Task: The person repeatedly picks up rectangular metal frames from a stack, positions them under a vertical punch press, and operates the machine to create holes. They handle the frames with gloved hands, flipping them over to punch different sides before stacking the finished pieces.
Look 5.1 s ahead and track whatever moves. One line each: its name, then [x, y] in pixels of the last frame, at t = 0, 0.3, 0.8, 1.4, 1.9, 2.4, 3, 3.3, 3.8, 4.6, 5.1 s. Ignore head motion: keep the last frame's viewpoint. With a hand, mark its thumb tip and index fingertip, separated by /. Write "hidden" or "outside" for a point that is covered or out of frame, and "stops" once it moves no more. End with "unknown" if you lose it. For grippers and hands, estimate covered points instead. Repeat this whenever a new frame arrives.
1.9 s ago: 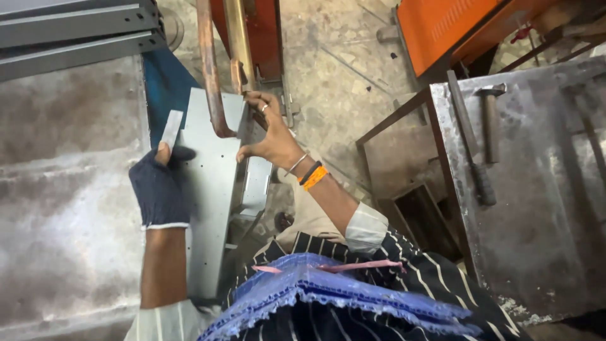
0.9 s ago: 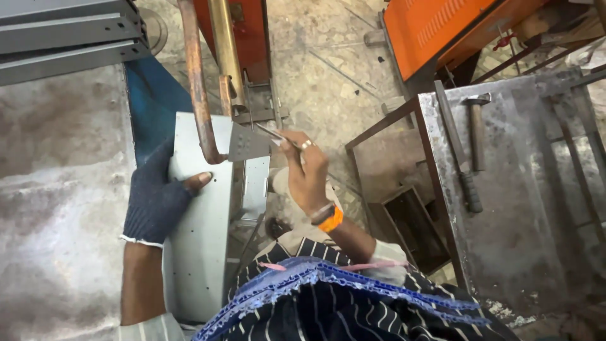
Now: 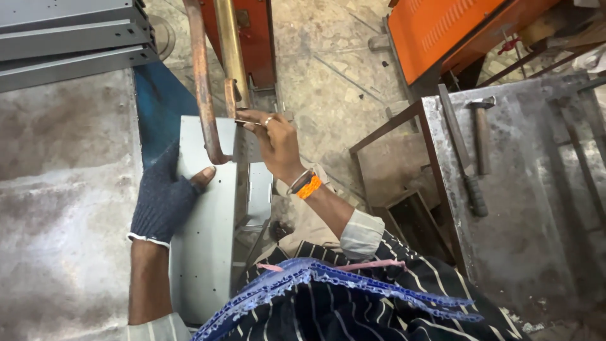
grey rectangular metal frame: [212, 210] [212, 211] [212, 212] [212, 210] [213, 211] [211, 215] [208, 221] [208, 220] [208, 220] [211, 222] [213, 224]
left hand: [213, 170]/[198, 141] [213, 171]/[198, 141] [214, 170]/[199, 144] [214, 167]/[201, 140] [211, 158]/[199, 139] [207, 160]/[196, 142] [207, 170]/[199, 150] [208, 170]/[197, 150] [209, 168]/[199, 151] stops
right hand: [251, 124]/[243, 114] [243, 123]/[233, 116] [240, 132]/[232, 118] [244, 118]/[231, 110] [243, 122]/[232, 115] [245, 127]/[236, 120] [248, 155]/[240, 129] [232, 172]/[242, 130] [238, 165]/[245, 130] [247, 173]/[249, 130] [249, 148]/[243, 136]

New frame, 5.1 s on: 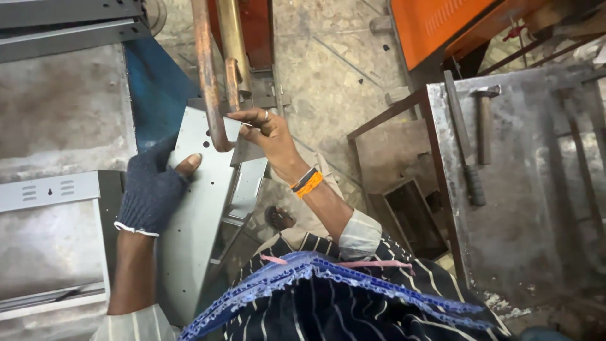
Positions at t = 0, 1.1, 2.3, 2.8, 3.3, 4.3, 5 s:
grey rectangular metal frame: [201, 208] [194, 207] [203, 206] [196, 198] [195, 194] [147, 180] [178, 230]
left hand: [199, 157]/[189, 135] [195, 157]/[184, 134] [194, 142]/[194, 135] [183, 129]/[186, 115] [188, 129]/[185, 123] [171, 102]/[164, 115] [165, 146]/[175, 157]
right hand: [239, 129]/[233, 117] [231, 155]/[240, 117] [238, 162]/[246, 120] [249, 149]/[241, 102] [266, 153]/[246, 106] [252, 182]/[243, 129] [259, 170]/[255, 154]

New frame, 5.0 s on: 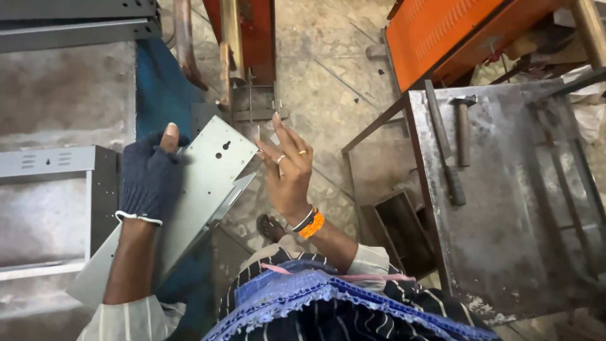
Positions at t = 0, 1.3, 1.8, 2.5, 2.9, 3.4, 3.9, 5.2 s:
grey rectangular metal frame: [180, 208] [420, 260] [515, 233] outside outside outside outside [568, 138]
small flat metal strip: hidden [404, 159] [437, 91] hidden hidden [466, 123] [494, 153] [283, 131]
left hand: [175, 126]/[182, 142] [412, 175]/[399, 184] [455, 101]/[449, 102] [467, 88]/[471, 92] [464, 109]/[450, 126] [476, 126]/[449, 146] [504, 157]/[483, 177] [287, 135]/[293, 145]
right hand: [259, 154]/[257, 139] [415, 265]/[421, 264] [484, 217]/[491, 222] [588, 166]/outside outside [579, 123]/outside [585, 115]/outside [319, 133]/[318, 132]

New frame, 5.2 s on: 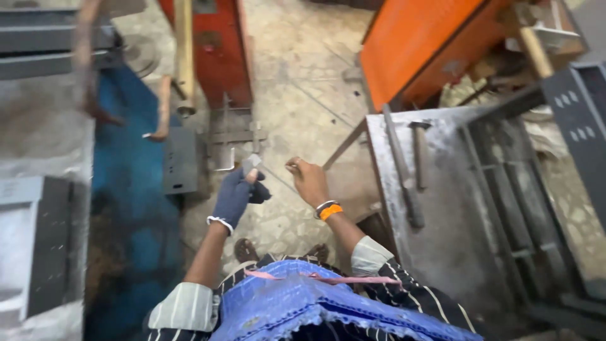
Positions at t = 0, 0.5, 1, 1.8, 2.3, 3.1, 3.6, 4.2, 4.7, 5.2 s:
grey rectangular metal frame: [24, 246] [24, 246] outside [71, 236] [207, 201] [278, 187] [244, 198] [187, 194] [172, 181] [197, 171]
small flat metal strip: [251, 167] [111, 215] hidden hidden [282, 170] [265, 183] [218, 229] [199, 205] [131, 151] [187, 155]
left hand: [254, 171]/[262, 180] [115, 217]/[111, 218] [90, 235]/[81, 240] [216, 207]/[216, 202] [293, 178]/[288, 182] [272, 183]/[277, 191] [227, 224]/[237, 222] [206, 209]/[216, 216] [147, 157]/[160, 157] [187, 153]/[173, 122]
right hand: [290, 167]/[289, 166] [215, 191]/[208, 185] [205, 210]/[205, 193] [239, 204]/[240, 195] [299, 172]/[282, 174] [280, 170]/[272, 163] [234, 179]/[224, 171] [200, 165]/[222, 118] [199, 189]/[198, 121] [190, 177]/[193, 117]

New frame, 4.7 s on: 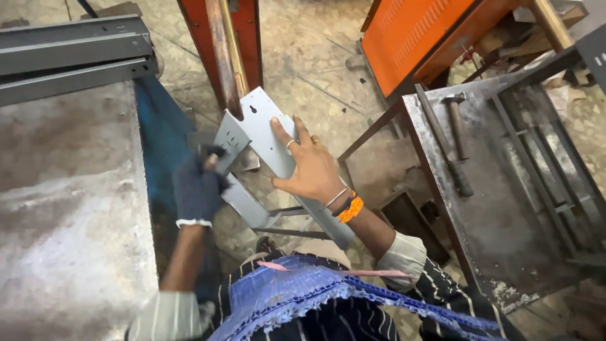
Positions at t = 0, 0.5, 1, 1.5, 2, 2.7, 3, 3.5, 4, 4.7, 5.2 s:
small flat metal strip: [205, 154] [244, 154] [231, 143] [215, 129] [209, 130] [223, 119] [223, 115] [246, 147] hidden hidden hidden
left hand: [221, 158]/[229, 157] [245, 153]/[228, 124] [248, 150]/[229, 121] [211, 133]/[211, 130] [223, 126]/[220, 112] [238, 114]/[241, 103] [240, 112]/[236, 97] [247, 141]/[234, 102] [255, 149]/[225, 109] [249, 129]/[225, 116] [250, 127]/[221, 115]
right hand: [276, 182]/[273, 117] [269, 171]/[272, 114] [268, 168]/[268, 111] [273, 174]/[268, 117] [272, 175]/[266, 117] [270, 174]/[265, 116] [271, 173]/[265, 116] [271, 170]/[270, 114] [270, 171]/[265, 116] [271, 175]/[267, 120] [264, 173]/[265, 119]

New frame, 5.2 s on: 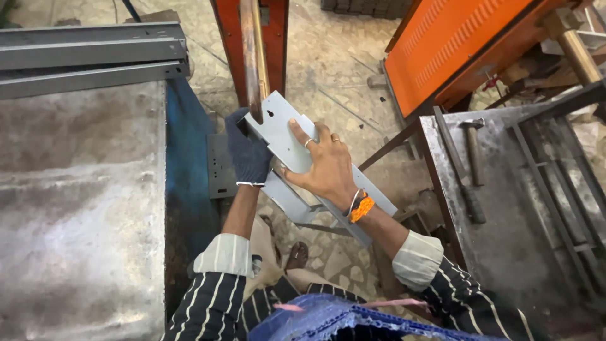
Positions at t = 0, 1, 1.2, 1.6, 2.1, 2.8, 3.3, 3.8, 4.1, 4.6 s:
grey rectangular metal frame: [312, 170] [314, 173] [314, 174] [315, 176] [315, 178] [314, 176] [311, 173] [306, 170] [307, 171] [322, 158]
left hand: [274, 125]/[248, 112] [267, 128]/[251, 113] [277, 133]/[250, 114] [278, 140]/[254, 113] [271, 131]/[256, 114] [282, 133]/[252, 116] [279, 127]/[250, 111] [273, 123]/[246, 104] [268, 125]/[244, 108] [285, 150]/[250, 119]
right hand: [284, 171]/[291, 119] [289, 173]/[294, 120] [290, 178]/[294, 124] [291, 180]/[295, 126] [291, 177]/[296, 126] [291, 181]/[295, 128] [288, 176]/[293, 123] [280, 170]/[288, 117] [280, 169]/[288, 116] [302, 166]/[296, 117]

